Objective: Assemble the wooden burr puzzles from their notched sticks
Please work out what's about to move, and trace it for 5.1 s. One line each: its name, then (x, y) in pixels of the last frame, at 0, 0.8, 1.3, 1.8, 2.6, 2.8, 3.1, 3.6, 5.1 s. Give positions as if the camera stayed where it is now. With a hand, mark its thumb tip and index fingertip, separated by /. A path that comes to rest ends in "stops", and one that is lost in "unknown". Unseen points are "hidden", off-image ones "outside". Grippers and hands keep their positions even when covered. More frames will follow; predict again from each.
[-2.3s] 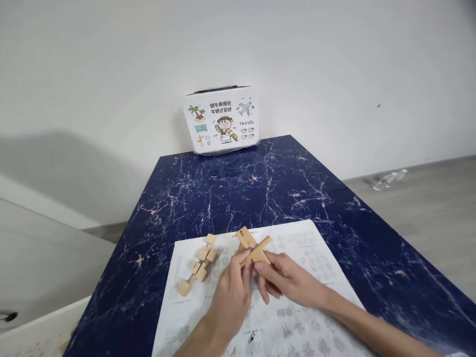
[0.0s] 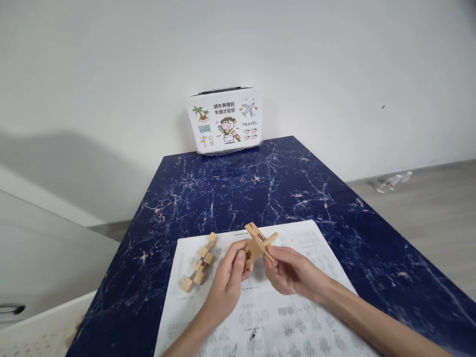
flat-slat wooden burr puzzle: (260, 244) (261, 242) (261, 244) (262, 246) (263, 262) (262, 257) (277, 227) (310, 210) (310, 210)
flat slotted wooden slat: (251, 253) (253, 250) (258, 249) (264, 246) (268, 260) (268, 255) hidden hidden hidden
notched square wooden stick: (193, 281) (193, 281) (193, 281) (193, 281) (193, 281) (193, 281) (193, 281) (193, 281) (212, 266)
notched square wooden stick: (204, 263) (204, 263) (204, 263) (204, 263) (204, 263) (204, 263) (204, 263) (204, 263) (218, 259)
notched square wooden stick: (208, 245) (208, 245) (208, 245) (208, 245) (208, 245) (208, 245) (208, 245) (208, 245) (224, 247)
left hand: (244, 251)/(255, 247) (246, 251)/(258, 240) (253, 250)/(254, 239) (252, 252)/(257, 252) (252, 252)/(247, 259) (251, 249)/(249, 255) (246, 247)/(250, 245) (257, 258)/(262, 262) (224, 256)/(214, 254)
right hand: (267, 245)/(272, 269) (266, 245)/(275, 270) (268, 246)/(278, 272) (269, 252)/(279, 276) (270, 290)/(298, 307) (267, 282)/(280, 307) (274, 237)/(280, 263) (285, 223)/(282, 238) (265, 245)/(269, 263)

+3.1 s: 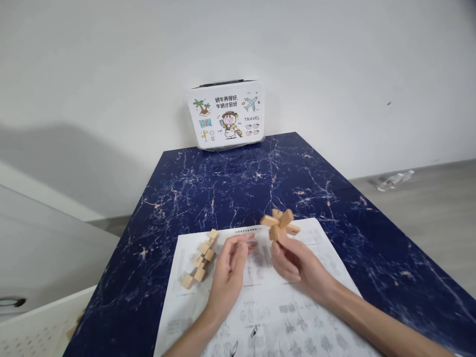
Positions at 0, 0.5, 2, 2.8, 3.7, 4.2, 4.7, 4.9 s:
flat-slat wooden burr puzzle: (280, 224) (313, 207) stops
notched square wooden stick: (193, 278) (193, 278) (212, 263) (231, 265) (226, 242) (229, 246) (235, 256) (233, 255)
notched square wooden stick: (204, 259) (204, 259) (219, 256) (258, 258) (267, 248) (270, 242) (266, 230) (264, 231)
notched square wooden stick: (209, 241) (209, 241) (225, 245) (252, 252) (255, 246) stops
left hand: (248, 244)/(252, 242) (259, 256)/(264, 260) (225, 253)/(215, 251) (242, 273)/(236, 253) (221, 246)/(221, 244) (224, 246)/(227, 247) (233, 258)/(235, 257) (230, 254)/(233, 245)
right hand: (277, 234)/(283, 261) (288, 220)/(284, 236) (267, 243)/(271, 260) (270, 244)/(270, 246) (269, 249)/(267, 248) (277, 231)/(271, 244) (275, 225)/(271, 235) (272, 229)/(269, 233)

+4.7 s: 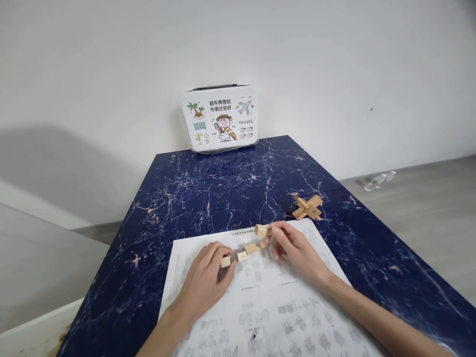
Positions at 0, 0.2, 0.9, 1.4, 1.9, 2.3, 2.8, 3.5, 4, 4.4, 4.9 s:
notched square wooden stick: (234, 259) (231, 258) (226, 249) (224, 250) (224, 250) (224, 250) (224, 250) (225, 258) (240, 272) (247, 276) (245, 249)
notched square wooden stick: (264, 231) (262, 232) (261, 244) (265, 239) (257, 242) (257, 248) (259, 242) (259, 243) (259, 291) (269, 301) (256, 258)
notched square wooden stick: (257, 247) (257, 247) (250, 266) (249, 264) (254, 275) (249, 269) (255, 285) stops
left hand: (231, 261)/(233, 260) (228, 258)/(230, 248) (240, 270)/(244, 262) (231, 269)/(242, 269) (243, 277)/(246, 273) (238, 273)/(240, 265) (219, 258)/(220, 242) (223, 251)/(214, 261) (231, 255)/(222, 278) (236, 261)/(230, 283) (235, 262)/(241, 275)
right hand: (272, 226)/(269, 236) (269, 230)/(266, 234) (266, 236)/(263, 244) (271, 230)/(268, 240) (266, 243)/(259, 242) (266, 245)/(263, 250) (269, 239)/(266, 247) (269, 239)/(266, 248) (270, 284)/(256, 278) (280, 289)/(260, 288) (269, 259)/(258, 254)

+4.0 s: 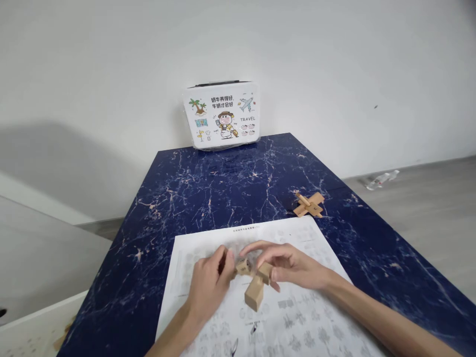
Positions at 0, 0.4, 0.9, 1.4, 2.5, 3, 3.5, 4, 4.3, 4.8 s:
notched square wooden stick: (240, 267) (247, 271) (246, 244) (251, 241) (248, 252) (246, 252) (245, 248) (240, 243) (246, 244) (248, 244)
notched square wooden stick: (259, 285) (269, 294) (256, 253) (252, 257) (258, 245) (257, 248) (251, 263) (253, 257) (249, 249) (244, 253)
left hand: (231, 251)/(223, 272) (236, 256)/(231, 277) (235, 257)/(241, 270) (251, 265)/(255, 267) (249, 259)/(254, 254) (247, 257)/(250, 255) (247, 255)/(251, 250) (240, 249)/(245, 248) (245, 254)/(252, 257) (248, 257)/(253, 270)
right hand: (269, 278)/(256, 272) (280, 282)/(260, 281) (270, 254)/(259, 249) (265, 247)/(257, 240) (268, 242)/(262, 241) (260, 248)/(258, 243) (255, 257)/(257, 250) (260, 254)/(257, 243) (261, 258)/(261, 254) (263, 268)/(254, 272)

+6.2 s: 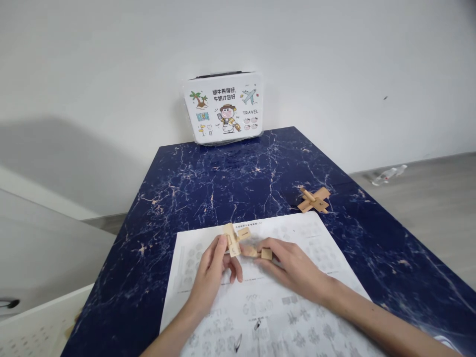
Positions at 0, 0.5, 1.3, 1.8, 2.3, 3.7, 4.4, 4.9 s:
notched square wooden stick: (238, 236) (247, 254) (255, 264) (255, 269) (252, 263) (255, 262) (285, 203) (285, 203)
notched square wooden stick: (231, 240) (244, 243) (254, 258) (251, 267) (252, 265) (257, 262) (285, 203) (285, 203)
notched square wooden stick: (257, 253) (267, 243) (263, 255) (259, 258) (257, 258) (255, 262) (285, 203) (285, 203)
left hand: (229, 236)/(240, 248) (246, 250)/(244, 263) (248, 261)/(256, 255) (248, 260)/(260, 249) (264, 282)/(252, 236) (267, 290)/(248, 234) (252, 263)/(252, 265) (258, 278)/(255, 286)
right hand: (259, 259)/(258, 255) (274, 236)/(266, 241) (267, 267)/(269, 272) (260, 269)/(261, 264) (259, 270)/(249, 262) (262, 249)/(276, 279) (259, 248)/(267, 260) (257, 259)/(262, 268)

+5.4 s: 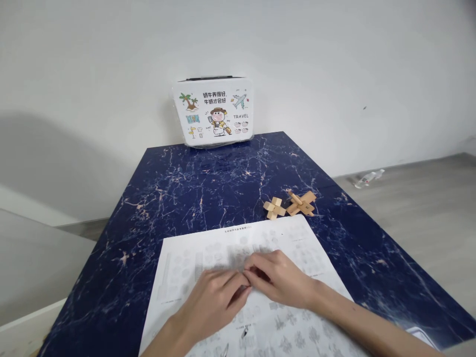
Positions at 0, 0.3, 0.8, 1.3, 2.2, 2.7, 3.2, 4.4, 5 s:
flat-slat wooden burr puzzle: (301, 203) (301, 203) (301, 203) (301, 203) (301, 203) (302, 202) (302, 202) (238, 268) (239, 268)
left hand: (247, 286)/(243, 294) (247, 286)/(243, 296) (246, 286)/(244, 294) (245, 286)/(243, 296) (245, 287)/(244, 296) (245, 286)/(244, 295) (244, 288)/(244, 297) (245, 305)/(235, 244) (248, 309)/(236, 245)
right hand: (248, 273)/(250, 280) (248, 273)/(250, 280) (247, 270)/(250, 277) (247, 269)/(248, 275) (274, 219)/(278, 243) (313, 202)/(306, 219) (305, 202)/(308, 210) (251, 276)/(261, 290) (248, 271)/(263, 283)

